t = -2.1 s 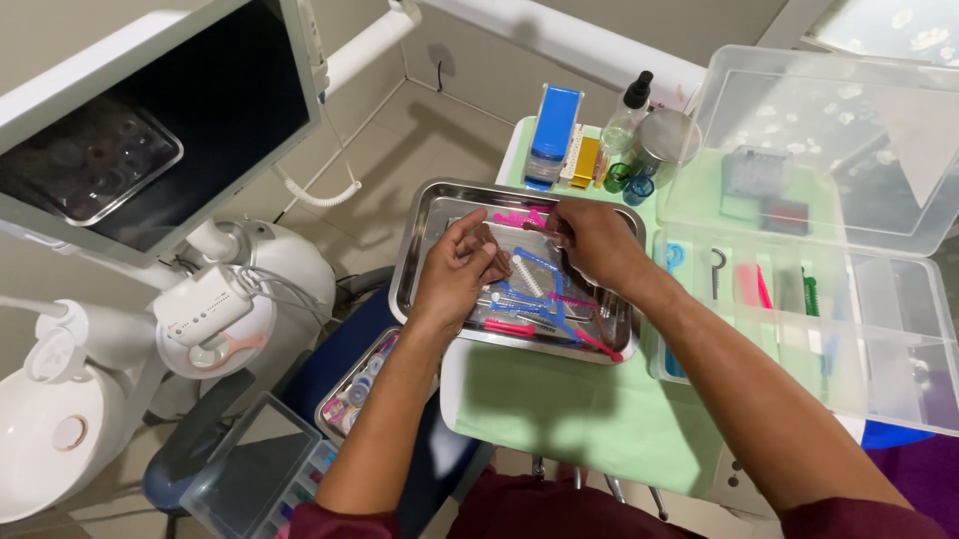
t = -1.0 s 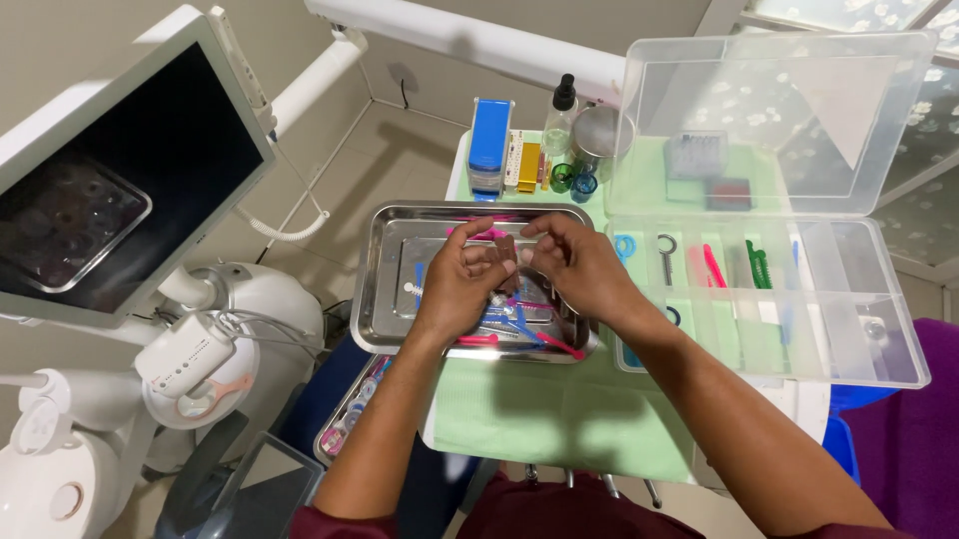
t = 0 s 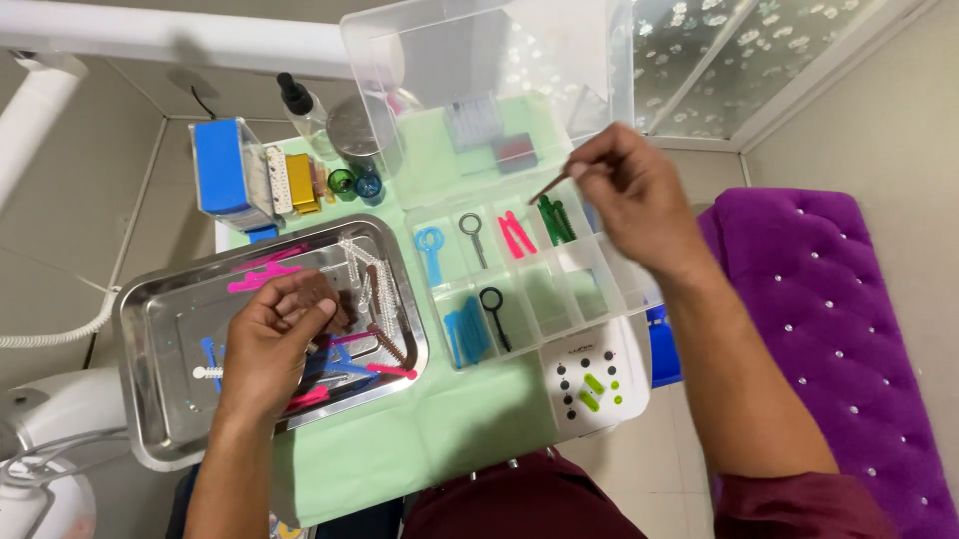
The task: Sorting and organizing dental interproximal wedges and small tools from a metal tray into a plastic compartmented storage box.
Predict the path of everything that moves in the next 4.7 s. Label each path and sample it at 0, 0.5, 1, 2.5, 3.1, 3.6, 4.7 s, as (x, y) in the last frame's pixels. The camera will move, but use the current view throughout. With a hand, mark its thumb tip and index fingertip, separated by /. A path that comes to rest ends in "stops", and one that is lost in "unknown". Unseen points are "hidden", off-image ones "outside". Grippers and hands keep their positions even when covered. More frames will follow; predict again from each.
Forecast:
brown ligature tie stick: (550, 186) (605, 210) hidden (652, 205) stops
brown ligature tie stick: (325, 304) (371, 276) (546, 241) (611, 225) (631, 189) (627, 209) (625, 210)
brown ligature tie stick: (315, 299) (368, 278) (550, 241) (625, 227) (610, 220) (604, 217) (648, 180)
left hand: (328, 303)/(320, 276) (383, 286)/(373, 256) (544, 249)/(525, 206) (612, 220)/(592, 187) (591, 207)/(572, 184) (589, 210)/(578, 198) (542, 212)/(511, 184)
right hand: (572, 171)/(571, 168) (613, 185)/(604, 176) (581, 205)/(572, 197) (624, 187)/(619, 194) (637, 150)/(631, 160) (632, 184)/(627, 189) (632, 148)/(628, 165)

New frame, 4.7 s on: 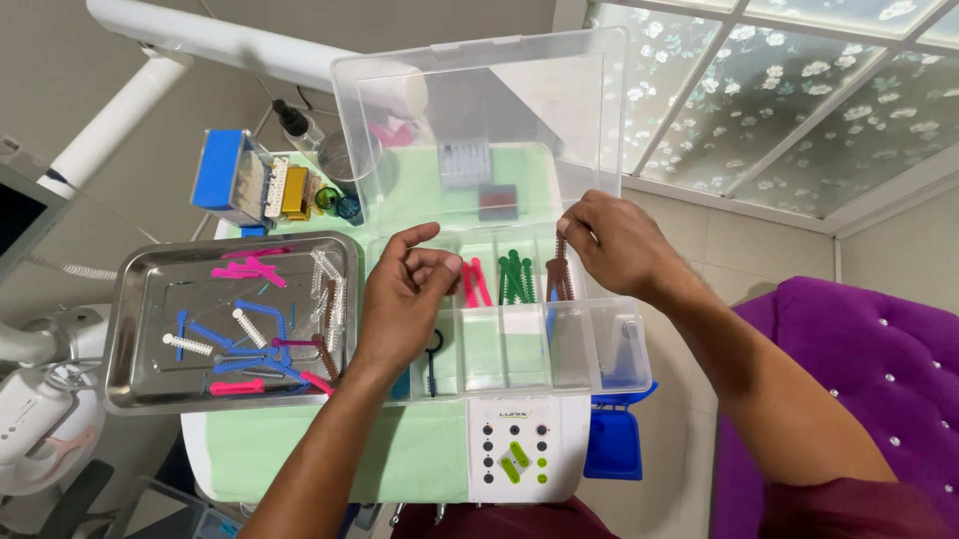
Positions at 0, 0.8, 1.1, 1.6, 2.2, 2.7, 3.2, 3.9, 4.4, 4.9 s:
brown ligature tie stick: (560, 258) hidden hidden (505, 289) stops
blue ligature tie stick: (211, 334) (211, 334) (211, 334) (211, 334) (207, 321) (203, 309) (180, 303) (191, 300) stops
blue ligature tie stick: (282, 334) (282, 334) (282, 334) (282, 334) (282, 334) (260, 337) (258, 317) (219, 296) stops
blue ligature tie stick: (258, 308) (258, 308) (258, 308) (258, 308) (258, 308) (258, 308) (258, 308) (251, 305) (246, 302) (216, 293)
left hand: (455, 265)/(439, 231) (178, 303)/(178, 289) (151, 344)/(150, 327) (169, 355)/(168, 336) (186, 334)/(204, 333) (182, 321)/(185, 295) (165, 310)/(162, 283) (164, 292)/(156, 273) (177, 331)/(179, 298) (178, 329)/(182, 312)
right hand: (566, 220)/(568, 235) (528, 261)/(538, 257) (449, 307)/(463, 304) (278, 360)/(286, 360) (276, 381)/(290, 373) (248, 362)/(265, 367) (244, 328)/(257, 334) (231, 291)/(243, 293) (261, 305)/(270, 306) (232, 301)/(245, 302)

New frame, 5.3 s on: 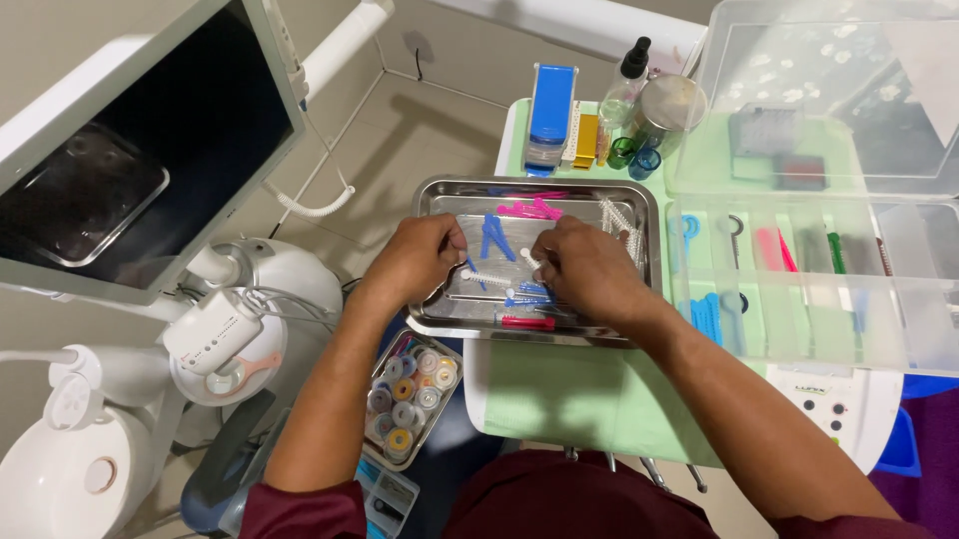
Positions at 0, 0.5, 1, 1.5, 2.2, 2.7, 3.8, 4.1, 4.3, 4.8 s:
blue ligature tie stick: (469, 262) (473, 245) (479, 241) (479, 241) hidden hidden hidden hidden hidden hidden
blue ligature tie sticks: (527, 296) (527, 296) (527, 296) (526, 302) (524, 271) (492, 238) stops
blue ligature tie stick: hidden hidden hidden hidden hidden hidden (572, 285) (568, 289) (568, 289) (577, 266)
left hand: (456, 250)/(457, 243) (473, 225)/(475, 219) (499, 294)/(504, 285) (514, 314)/(510, 296) (488, 289)/(483, 282) (471, 222)/(481, 218) (491, 260)/(480, 220) (480, 250)/(481, 218) (476, 249)/(482, 218) (460, 231)/(465, 215)
right hand: (540, 272)/(543, 260) (564, 253)/(570, 253) (546, 300)/(545, 286) (557, 302)/(561, 298) (558, 273)/(552, 262) (520, 241)/(517, 235) (589, 290)/(581, 270) (580, 298)/(570, 272) (578, 298)/(572, 272) (597, 267)/(598, 262)

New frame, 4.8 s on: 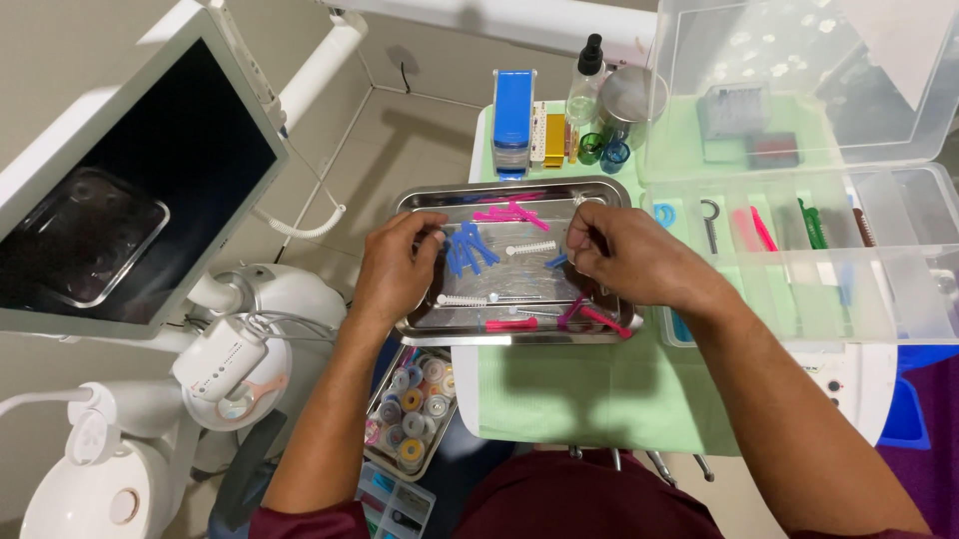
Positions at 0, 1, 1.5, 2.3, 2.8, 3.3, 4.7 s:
purple ligature tie stick: (572, 310) (572, 310) (573, 304) (550, 286) (485, 270) (466, 255) (429, 258)
coral-pink ligature tie stick: (605, 322) (605, 322) (605, 322) (601, 324) (599, 325) (581, 306) (562, 293)
left hand: (441, 237)/(445, 220) (475, 303)/(473, 288) (492, 314)/(494, 311) (533, 274)/(533, 270) (461, 251)/(464, 258) (445, 226)/(442, 243) (512, 322)/(505, 318)
right hand: (578, 259)/(579, 254) (623, 259)/(608, 255) (585, 289)/(587, 293) (561, 297)/(572, 287) (604, 318)/(604, 317) (594, 301)/(587, 299) (568, 296)/(570, 292)

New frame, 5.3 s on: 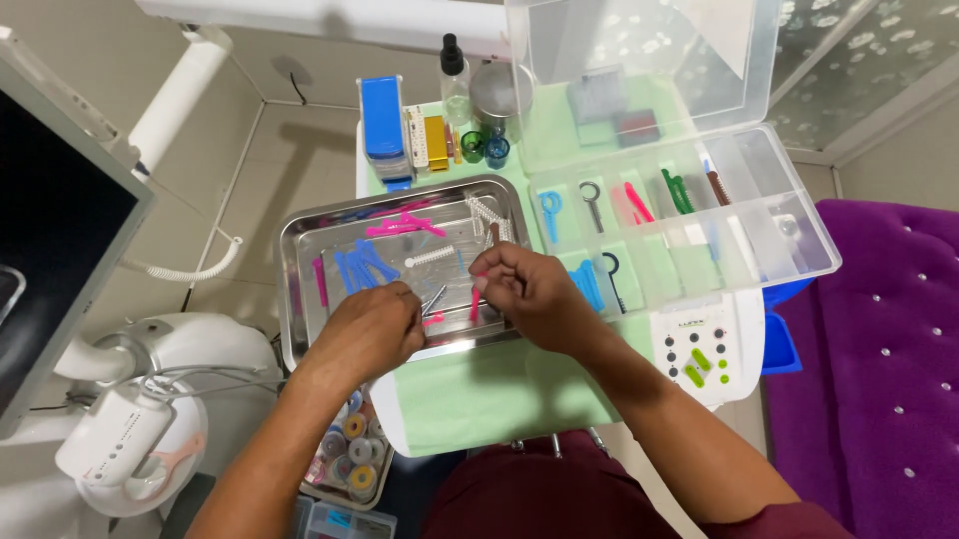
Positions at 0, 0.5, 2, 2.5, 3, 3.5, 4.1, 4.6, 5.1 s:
coral-pink ligature tie stick: (477, 299) (642, 203) stops
coral-pink ligature tie stick: (433, 317) (432, 315) (627, 205) stops
left hand: (414, 328)/(408, 325) (414, 321)/(406, 322) (563, 211)/(567, 208) (420, 303)/(414, 297) (386, 298)/(378, 287) (373, 233)/(387, 213) (380, 235)/(379, 232) (377, 241)/(371, 237) (376, 248)/(363, 240)
right hand: (484, 286)/(479, 277) (663, 167)/(653, 158) (688, 144)/(675, 157) (697, 169)/(695, 169) (629, 274)/(625, 244) (663, 285)/(664, 269) (676, 295)/(677, 278) (673, 304)/(672, 286) (684, 312)/(684, 291)

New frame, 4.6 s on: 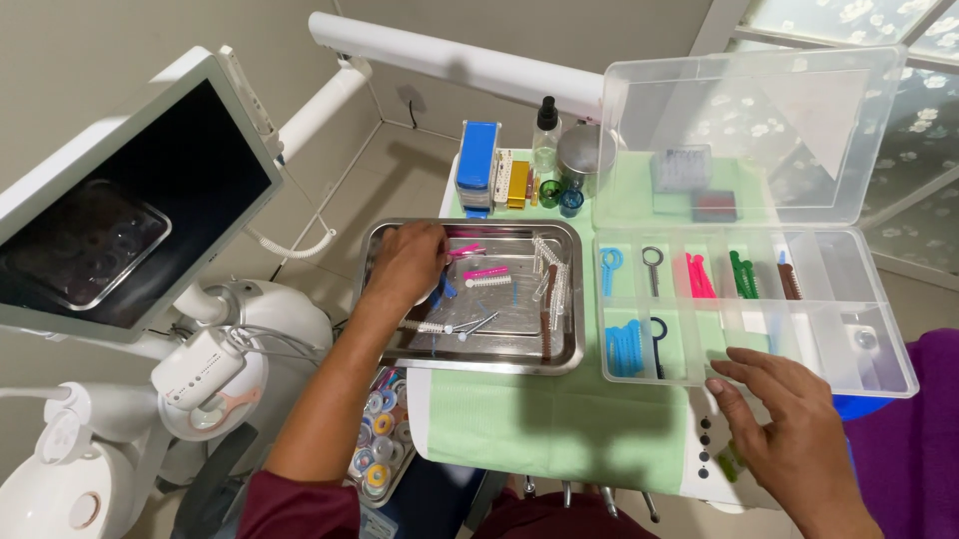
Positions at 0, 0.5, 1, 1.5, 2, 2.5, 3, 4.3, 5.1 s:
magenta ligature tie sticks: (463, 250) (463, 249) (468, 234) (633, 274) (687, 276) (704, 286) (703, 283) (688, 270) (707, 356)
left hand: (447, 255)/(443, 250) (444, 261)/(435, 251) (452, 245)/(445, 243) (609, 258)/(619, 251) (682, 289)/(682, 276) (697, 283)/(701, 276) (698, 307)/(703, 288) (436, 270)/(436, 252) (458, 284)/(467, 263)
right hand: (717, 385)/(720, 367) (728, 397)/(732, 375) (733, 392)/(737, 370) (663, 290)/(672, 265) (687, 292)/(703, 282) (721, 286)/(729, 256) (729, 277)/(723, 267) (708, 248)/(709, 252) (714, 331)/(709, 331)

